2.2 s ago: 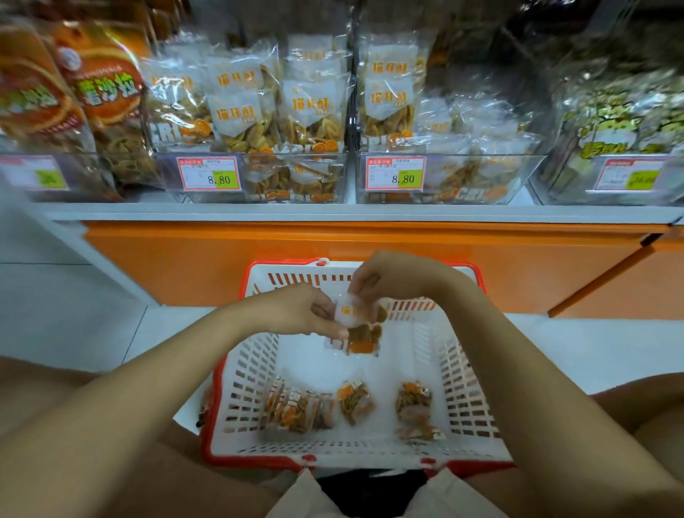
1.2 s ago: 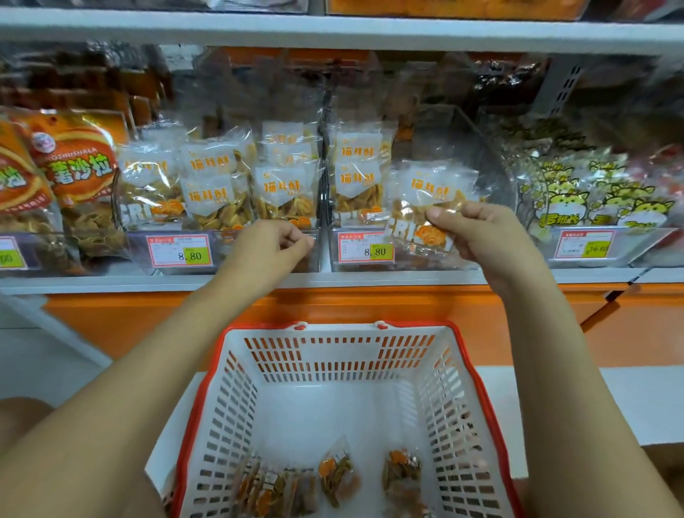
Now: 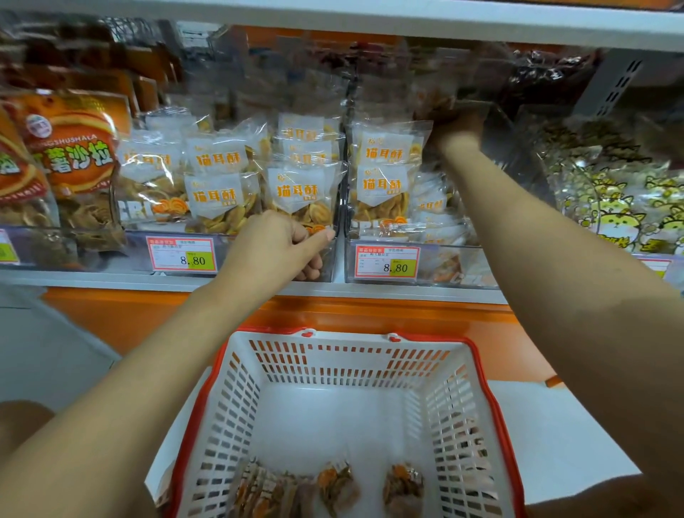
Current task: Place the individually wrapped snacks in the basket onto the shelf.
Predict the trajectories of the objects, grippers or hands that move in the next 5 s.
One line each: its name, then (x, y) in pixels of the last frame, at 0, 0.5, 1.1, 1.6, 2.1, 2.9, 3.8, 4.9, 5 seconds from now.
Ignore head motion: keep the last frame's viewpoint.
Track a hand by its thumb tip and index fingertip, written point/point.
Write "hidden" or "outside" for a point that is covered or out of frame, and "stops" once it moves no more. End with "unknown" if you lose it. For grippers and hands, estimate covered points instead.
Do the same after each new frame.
clear snack packet with orange print: (433, 105) (441, 132) hidden hidden hidden hidden hidden hidden hidden
clear snack packet with orange print: (403, 488) (403, 488) (403, 488) (403, 488) (393, 474) (334, 361) (493, 171) (442, 134) (437, 133)
left hand: (333, 226)/(319, 265) (327, 264)/(320, 274) (257, 424)/(241, 427) (239, 394)/(227, 399) (246, 389)/(227, 406) (309, 376)/(315, 365) (349, 236)/(359, 239) (348, 254)/(361, 250) (347, 267)/(359, 267)
right hand: (433, 122)/(437, 118) (456, 133)/(456, 160) (360, 410)/(365, 409) (402, 464)/(390, 444) (394, 468)/(398, 463) (349, 327)/(355, 365) (492, 173)/(497, 188) (449, 156)/(440, 137) (452, 146)/(444, 145)

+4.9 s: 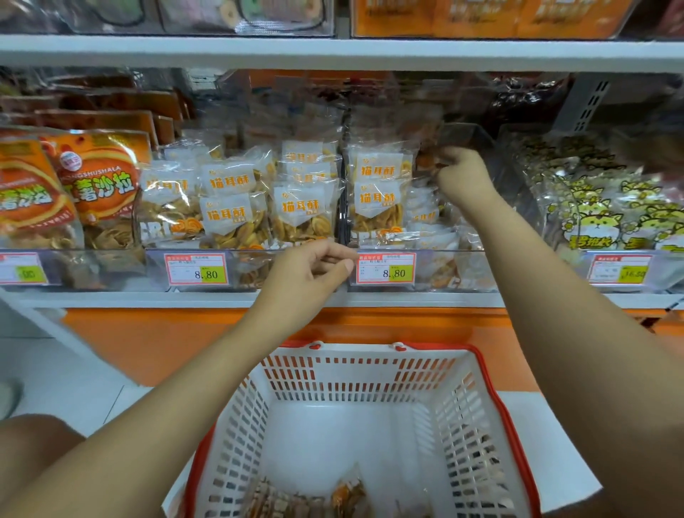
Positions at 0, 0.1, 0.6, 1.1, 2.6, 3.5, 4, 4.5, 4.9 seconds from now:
clear snack packet with orange print: outside outside outside outside (316, 351) (473, 198) (439, 157) (430, 160) (431, 162)
left hand: (349, 261)/(360, 256) (348, 273)/(360, 271) (280, 427)/(258, 437) (249, 437)/(230, 449) (308, 357)/(309, 331) (323, 245)/(332, 245) (322, 240)/(332, 245) (320, 237)/(331, 239) (322, 277)/(333, 288)
right hand: (438, 171)/(428, 155) (439, 161)/(432, 162) (360, 390)/(370, 391) (418, 503)/(404, 470) (339, 355)/(334, 320) (480, 215)/(480, 222) (433, 155)/(446, 160) (444, 172)/(437, 165) (435, 178)/(443, 192)

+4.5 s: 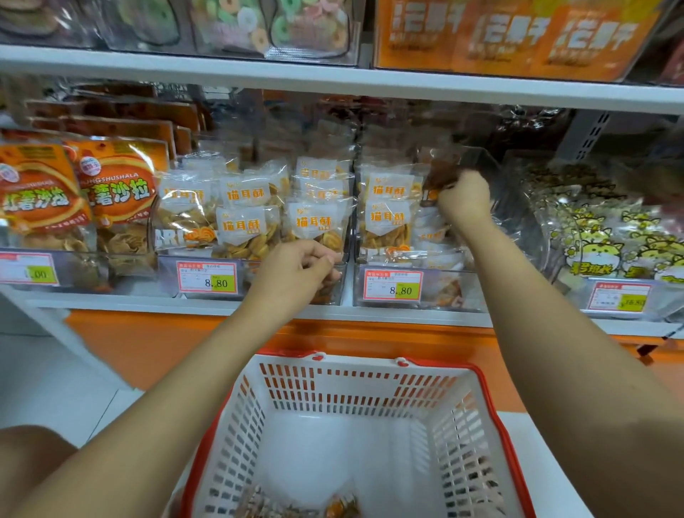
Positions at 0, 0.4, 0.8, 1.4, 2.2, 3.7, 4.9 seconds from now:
clear snack packet with orange print: (342, 506) (342, 506) (342, 506) (344, 517) (323, 448) (427, 355) (470, 179)
left hand: (331, 253)/(341, 255) (331, 292)/(341, 303) (260, 427)/(237, 424) (227, 417)/(211, 429) (253, 421)/(225, 421) (410, 347)/(411, 333) (364, 263)/(369, 256)
right hand: (452, 194)/(445, 186) (445, 201)/(452, 215) (335, 403)/(342, 390) outside/(342, 469) (321, 459)/(324, 443) (421, 346)/(428, 320) (472, 178)/(477, 188)

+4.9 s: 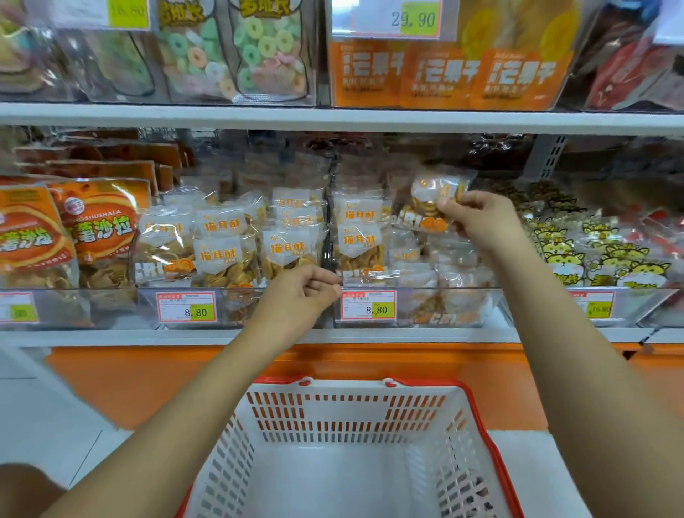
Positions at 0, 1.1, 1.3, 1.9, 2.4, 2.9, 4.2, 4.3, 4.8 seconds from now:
clear snack packet with orange print: (433, 201) (409, 212) (409, 212) (409, 212) (409, 212) (409, 212) hidden hidden hidden
clear snack packet with orange print: outside outside outside outside (282, 504) (283, 377) (430, 204) (417, 209) (407, 211)
left hand: (338, 285)/(342, 278) (332, 308)/(331, 335) (297, 390)/(279, 412) (202, 461)/(187, 473) (211, 459)/(191, 472) (285, 408)/(283, 415) (313, 288)/(319, 281) (314, 291)/(321, 282) (313, 279)/(319, 284)
right hand: (436, 199)/(442, 208) (403, 234)/(409, 261) (309, 355)/(334, 371) outside (291, 517)/(289, 506) (287, 395)/(292, 362) (428, 204)/(444, 221) (417, 209)/(435, 223) (408, 222)/(405, 218)

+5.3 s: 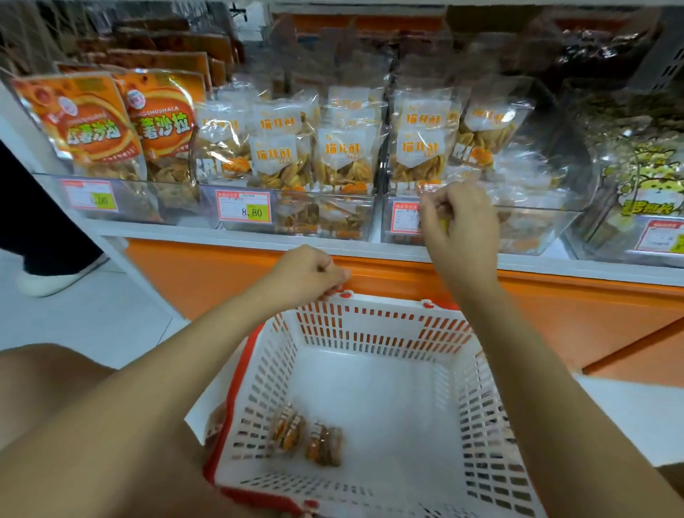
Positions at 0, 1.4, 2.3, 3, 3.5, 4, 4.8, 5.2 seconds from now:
clear snack packet with orange print: (324, 444) (331, 424) (427, 168) (480, 128) (480, 129) (478, 119) stops
clear snack packet with orange print: (294, 433) (294, 433) (294, 433) (294, 433) (294, 433) (294, 433) (292, 437) (309, 402)
left hand: (349, 270)/(338, 290) (290, 349)/(264, 342) (385, 192)/(381, 188) (365, 193)/(367, 187) (364, 195)/(365, 189) (267, 314)/(249, 322) (238, 352)/(248, 355) (254, 351)/(254, 343)
right hand: (426, 197)/(430, 211) (333, 418)/(335, 413) (430, 190)/(429, 188) (488, 151)/(479, 123) (493, 116)/(524, 107) (308, 333)/(322, 338) (296, 442)/(292, 426) (307, 392)/(305, 385)

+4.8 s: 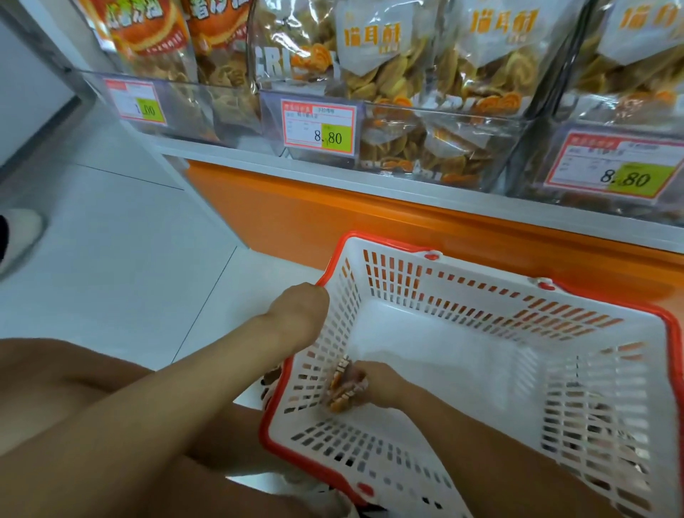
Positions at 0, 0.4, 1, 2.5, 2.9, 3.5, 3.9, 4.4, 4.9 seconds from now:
clear snack packet with orange print: (348, 393) (371, 369) (533, 250) outside outside stops
clear snack packet with orange print: (339, 375) (339, 375) (339, 375) (339, 375) (339, 375) (339, 375) (342, 381) (370, 370) (457, 330)
left hand: (299, 306)/(309, 308) (317, 308)/(317, 298) (499, 274)/(495, 275) (496, 119)/(495, 134) (416, 225)/(385, 250) (303, 303)/(308, 304) (315, 302)/(313, 305) (327, 305)/(321, 313) (440, 323)/(419, 311)
right hand: (352, 399)/(349, 380) (370, 357)/(368, 347) (582, 214)/(544, 202) outside (483, 197)/(498, 229) (364, 382)/(361, 340) (342, 380)/(342, 359) (380, 360)/(382, 369) (441, 301)/(447, 283)

